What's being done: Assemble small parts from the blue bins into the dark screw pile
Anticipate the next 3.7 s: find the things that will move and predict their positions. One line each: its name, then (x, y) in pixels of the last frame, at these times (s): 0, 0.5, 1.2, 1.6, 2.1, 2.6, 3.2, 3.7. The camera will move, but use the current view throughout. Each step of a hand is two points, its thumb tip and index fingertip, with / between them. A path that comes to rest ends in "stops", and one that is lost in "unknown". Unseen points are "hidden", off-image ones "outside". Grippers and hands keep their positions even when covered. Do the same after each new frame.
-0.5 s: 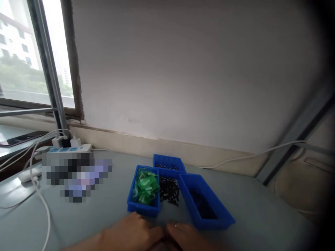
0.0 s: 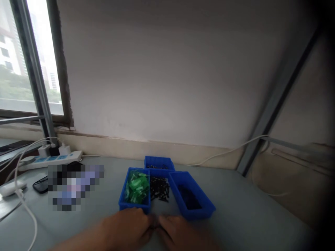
left hand: (149, 231)/(147, 234) (151, 236)/(150, 233) (153, 229)/(154, 231) (152, 231)/(154, 233) (151, 230)/(155, 231) (151, 229)/(154, 224) (150, 227)/(149, 222) (151, 239)/(146, 240)
right hand: (160, 228)/(157, 233) (163, 234)/(162, 239) (160, 230)/(160, 236) (161, 233)/(160, 238) (161, 232)/(160, 235) (164, 233)/(158, 231) (162, 229)/(161, 232) (172, 196)/(177, 194)

